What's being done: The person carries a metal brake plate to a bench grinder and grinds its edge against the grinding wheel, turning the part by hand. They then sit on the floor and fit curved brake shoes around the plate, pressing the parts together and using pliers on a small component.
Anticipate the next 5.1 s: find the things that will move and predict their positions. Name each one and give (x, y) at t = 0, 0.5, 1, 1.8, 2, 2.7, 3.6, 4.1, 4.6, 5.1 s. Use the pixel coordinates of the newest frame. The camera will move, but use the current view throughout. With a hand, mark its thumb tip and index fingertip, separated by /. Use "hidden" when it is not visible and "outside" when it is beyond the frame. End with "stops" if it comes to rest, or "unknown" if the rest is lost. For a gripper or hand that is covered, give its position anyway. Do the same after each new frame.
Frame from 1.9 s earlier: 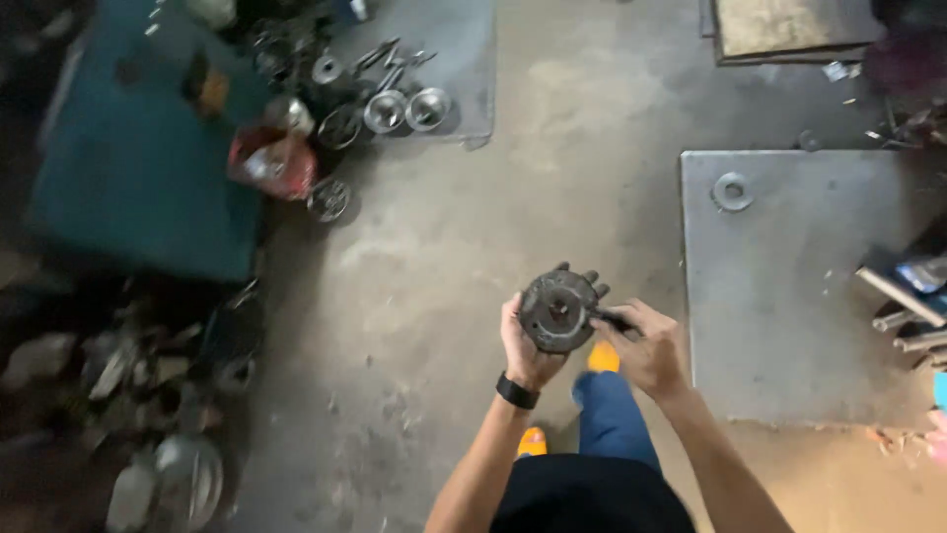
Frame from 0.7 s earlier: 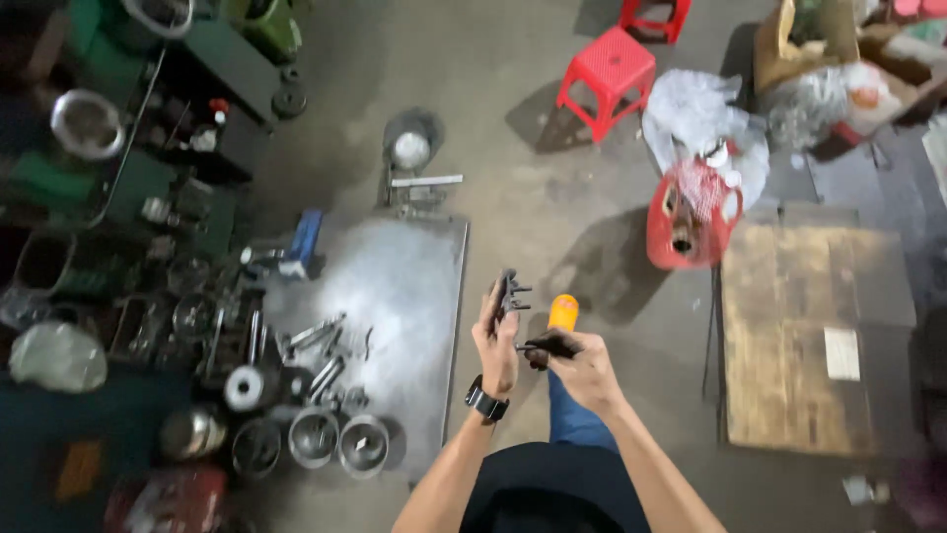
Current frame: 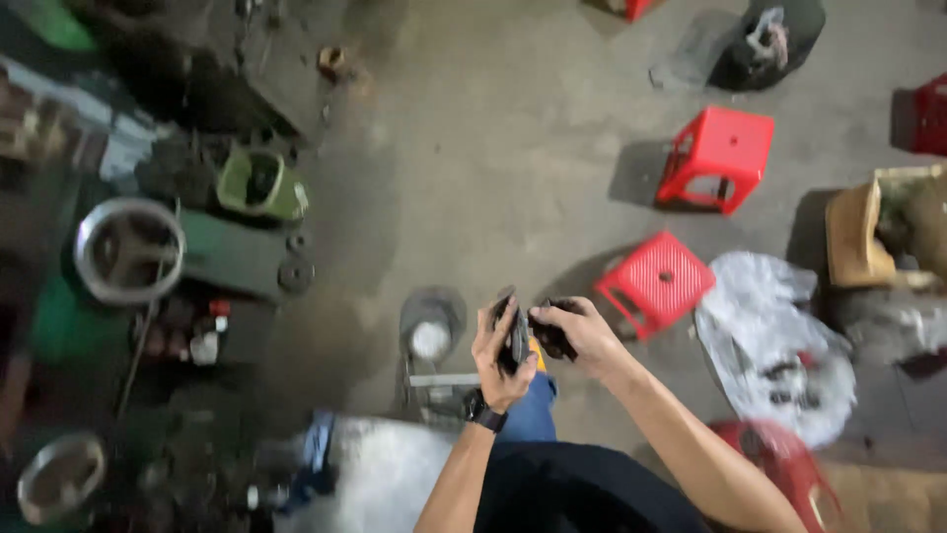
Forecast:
round metal brake plate: (513, 335) (505, 5) outside outside outside outside outside outside outside outside
small metal springs: (547, 329) (543, 6) outside outside outside outside outside outside outside outside
left hand: (537, 353)/(512, 300) outside outside outside outside outside outside outside outside outside
right hand: (537, 311)/(543, 327) outside outside outside outside outside outside outside outside outside

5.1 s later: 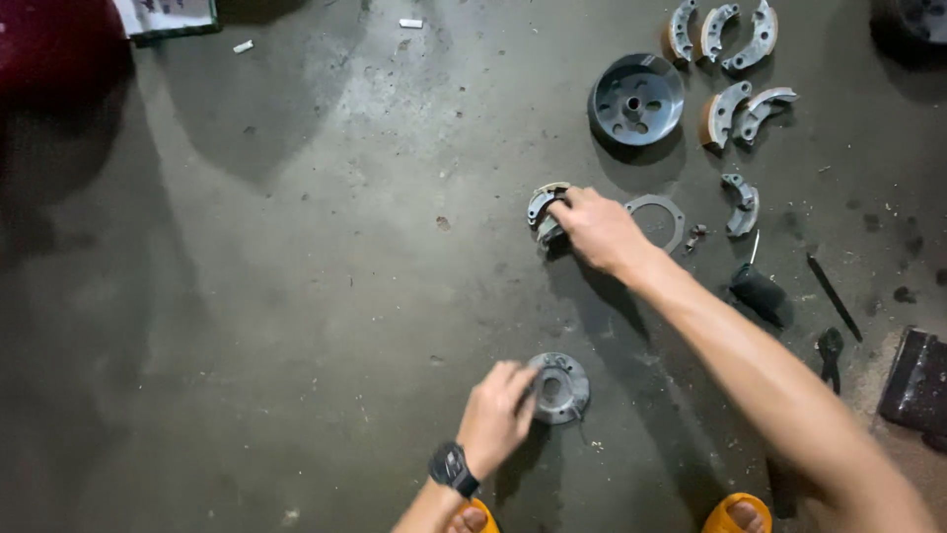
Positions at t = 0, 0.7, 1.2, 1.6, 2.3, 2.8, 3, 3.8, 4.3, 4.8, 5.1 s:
round metal brake plate: (555, 388) (559, 377) (594, 331) stops
bunch of three worn brake shoes: (550, 216) (641, 285) (910, 263) hidden hidden hidden hidden hidden hidden hidden hidden
curved metal brake shoe: (743, 204) (743, 204) (743, 204) (743, 204) (743, 204) (710, 225) (675, 298) (635, 360) (623, 369) (625, 380) (610, 388)
left hand: (532, 396)/(534, 370) (545, 408)/(557, 378) (540, 338)/(547, 296) (478, 359)/(472, 324) (546, 391)/(541, 354) (549, 404)/(550, 364) (558, 387)/(560, 355) (581, 359)/(573, 319) (570, 348)/(571, 312) stops
right hand: (573, 229)/(554, 210) (650, 317)/(643, 273) (909, 254)/(913, 245) outside (735, 172)/(756, 149) (721, 220)/(720, 199) (696, 290)/(683, 274) (628, 370)/(632, 347) (617, 369)/(629, 351) (653, 347)/(654, 325) (631, 373)/(629, 351)

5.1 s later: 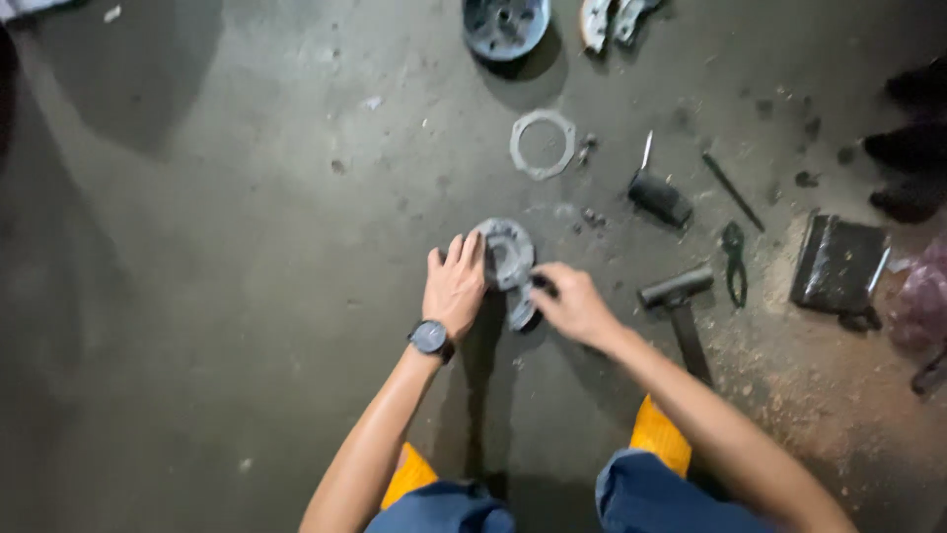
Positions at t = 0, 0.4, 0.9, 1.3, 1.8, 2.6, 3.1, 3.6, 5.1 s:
round metal brake plate: (502, 253) (492, 228) (489, 230) (488, 229) (485, 228) (489, 229) (494, 234) (497, 229) (483, 264)
curved metal brake shoe: (521, 308) (467, 275) hidden hidden hidden hidden (421, 239) stops
curved metal brake shoe: outside outside outside (629, 2) (555, 246) (522, 254) (504, 305) stops
curved metal brake shoe: outside outside outside outside outside outside outside outside (516, 244)
left hand: (478, 274)/(475, 235) (464, 245)/(464, 230) (467, 256)/(469, 239) (469, 258)/(467, 245) (462, 254)/(479, 216) (459, 254)/(460, 222) (472, 248)/(474, 203) (475, 251)/(476, 204) (470, 266)/(481, 235)
right hand: (536, 291)/(536, 271) (650, 59)/(654, 51) outside outside (546, 261)/(545, 236) (511, 261)/(514, 246) (599, 26)/(608, 19) outside (510, 259)/(510, 238)

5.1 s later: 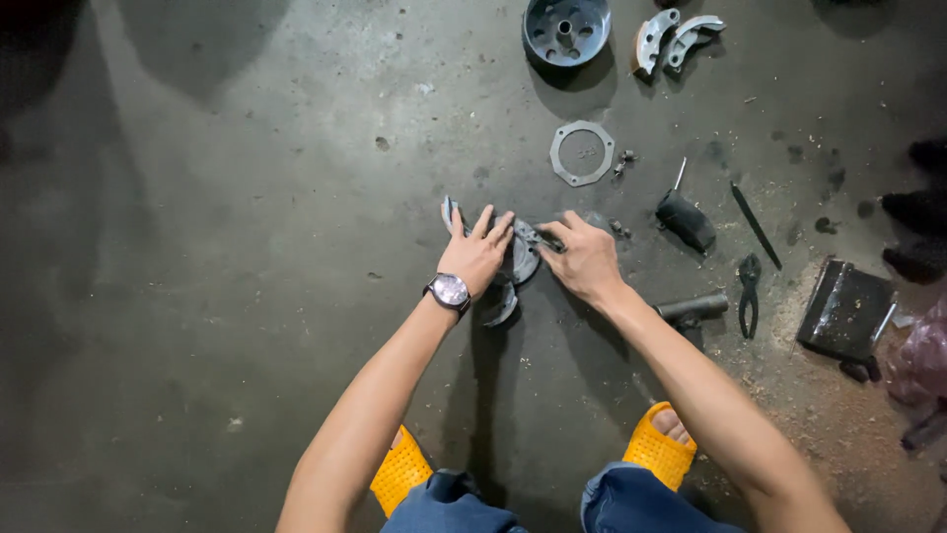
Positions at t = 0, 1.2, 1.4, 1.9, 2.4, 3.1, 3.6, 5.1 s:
round metal brake plate: (507, 253) (506, 249) (506, 249) (503, 249) (502, 251) (502, 252) (502, 253) (489, 265)
curved metal brake shoe: (502, 305) (502, 305) (502, 305) (502, 305) (502, 305) (498, 307) (498, 308) (443, 282)
curved metal brake shoe: (545, 237) (558, 246) (558, 246) (546, 239) (541, 244) (553, 268) (554, 269) (536, 233)
left hand: (493, 254)/(509, 226) (457, 246)/(455, 220) (457, 249)/(455, 226) (468, 254)/(464, 228) (463, 265)/(459, 242) (481, 279)/(482, 253) (483, 280)/(483, 254) (514, 311)/(503, 287)
right hand: (539, 249)/(542, 228) (629, 233)/(640, 226) (625, 229)/(642, 222) (536, 216)/(541, 208) (519, 232)/(524, 220) (522, 228)/(531, 217) (523, 229)/(531, 216) (675, 222)/(679, 205)

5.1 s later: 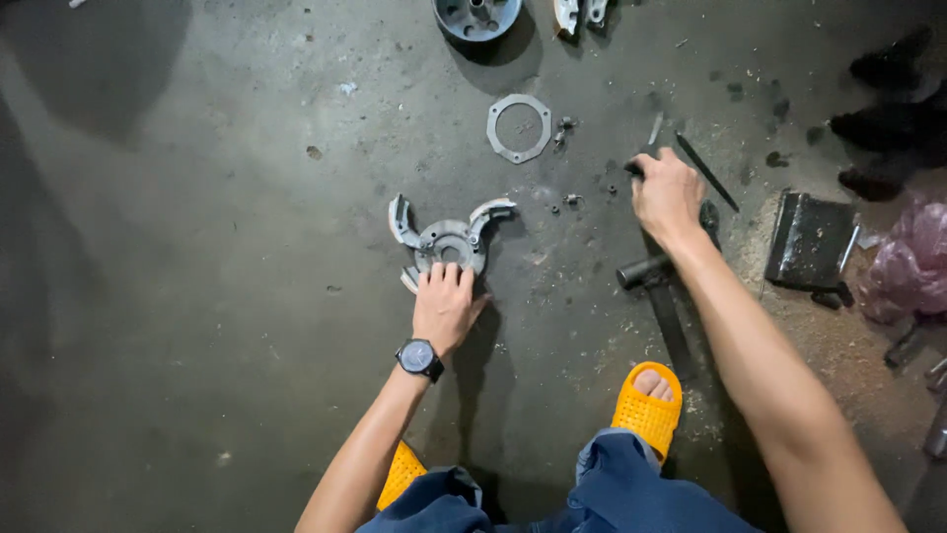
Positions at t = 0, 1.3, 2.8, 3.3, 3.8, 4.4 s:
curved metal brake shoe: (401, 222) (401, 222) (401, 222) (401, 222) (401, 222) (464, 196)
curved metal brake shoe: (413, 278) (409, 302) (411, 300) (411, 300) (408, 293) (386, 226)
curved metal brake shoe: (490, 215) (480, 274) (488, 278) (486, 277) (484, 275) (442, 286)
left hand: (482, 297)/(466, 275) (456, 295)/(445, 268) (455, 294)/(446, 268) (455, 295)/(447, 270) (452, 295)/(451, 269) (407, 276)/(418, 246)
right hand: (628, 180)/(630, 161) (474, 231)/(472, 217) (476, 228)/(478, 222) (472, 233)/(477, 222) (478, 234)/(494, 223) (553, 213)/(554, 200)

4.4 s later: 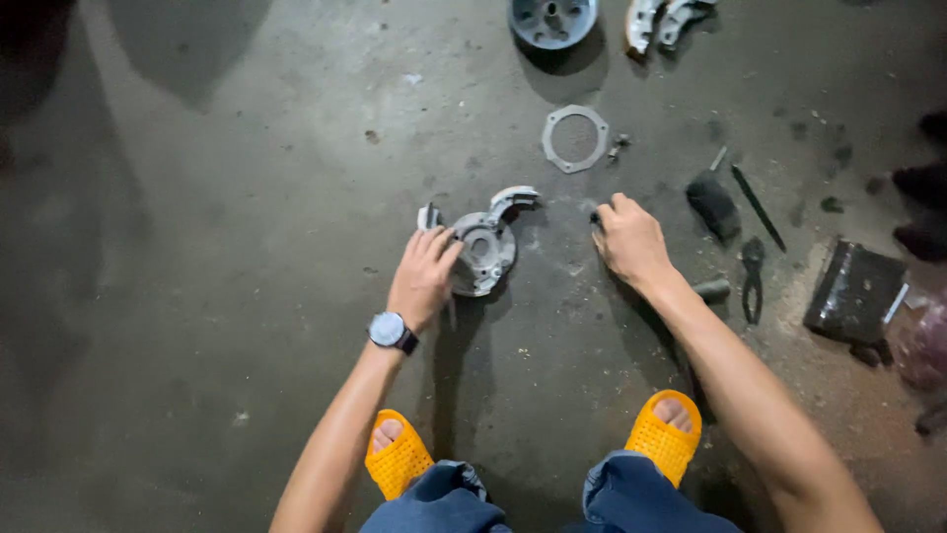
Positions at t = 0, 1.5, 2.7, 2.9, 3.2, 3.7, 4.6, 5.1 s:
curved metal brake shoe: (511, 200) (431, 222) (431, 222) (431, 222) (463, 197) (471, 203) (481, 208) (481, 205)
curved metal brake shoe: (429, 219) hidden hidden hidden (424, 242) (420, 243) (433, 234) (431, 231)
curved metal brake shoe: (476, 284) (519, 265) (518, 262) (513, 259) (484, 283) (480, 283) (479, 281) (479, 275)
left hand: (443, 270)/(459, 242) (461, 299)/(475, 270) (459, 299)/(475, 270) (456, 297)/(470, 270) (430, 286)/(446, 262) (492, 297)/(418, 237) (497, 291)/(428, 229) (493, 290)/(428, 229)
right hand: (594, 229)/(598, 216) (498, 216)/(500, 212) (498, 222)/(488, 207) (500, 229)/(494, 217) (507, 254)/(506, 237) (504, 248)/(497, 232) (502, 253)/(495, 240) (497, 249)/(513, 230)

